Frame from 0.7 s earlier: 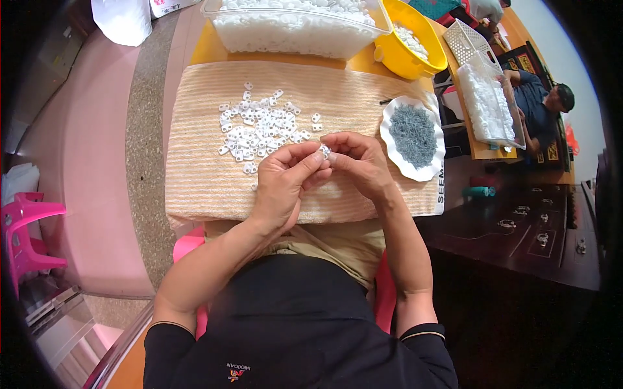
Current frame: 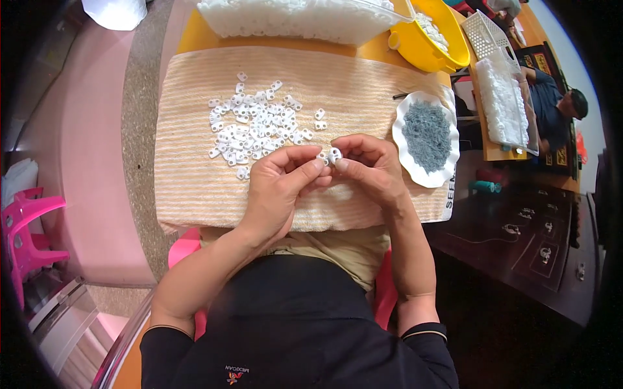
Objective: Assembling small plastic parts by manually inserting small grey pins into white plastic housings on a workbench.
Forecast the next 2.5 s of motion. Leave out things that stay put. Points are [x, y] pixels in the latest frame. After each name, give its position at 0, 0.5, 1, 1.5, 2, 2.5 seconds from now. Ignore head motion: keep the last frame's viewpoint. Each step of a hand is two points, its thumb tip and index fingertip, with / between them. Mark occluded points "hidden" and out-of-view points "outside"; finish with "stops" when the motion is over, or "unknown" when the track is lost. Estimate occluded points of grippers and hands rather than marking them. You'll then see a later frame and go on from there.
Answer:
small white plastic housing: [323, 158] [323, 159] [325, 161] [326, 162] [332, 167] [333, 169]
small white plastic housing: [335, 155] [336, 156] [332, 160] [333, 161] [339, 165] [340, 168]
left hand: [317, 162]/[320, 151] [317, 163]/[318, 152] [319, 165]/[323, 156] [322, 166]/[325, 158] [326, 169]/[329, 160] [329, 172]/[327, 168]
right hand: [340, 163]/[332, 146] [342, 163]/[334, 146] [337, 170]/[330, 150] [338, 172]/[331, 152] [344, 176]/[336, 154] [345, 180]/[336, 157]

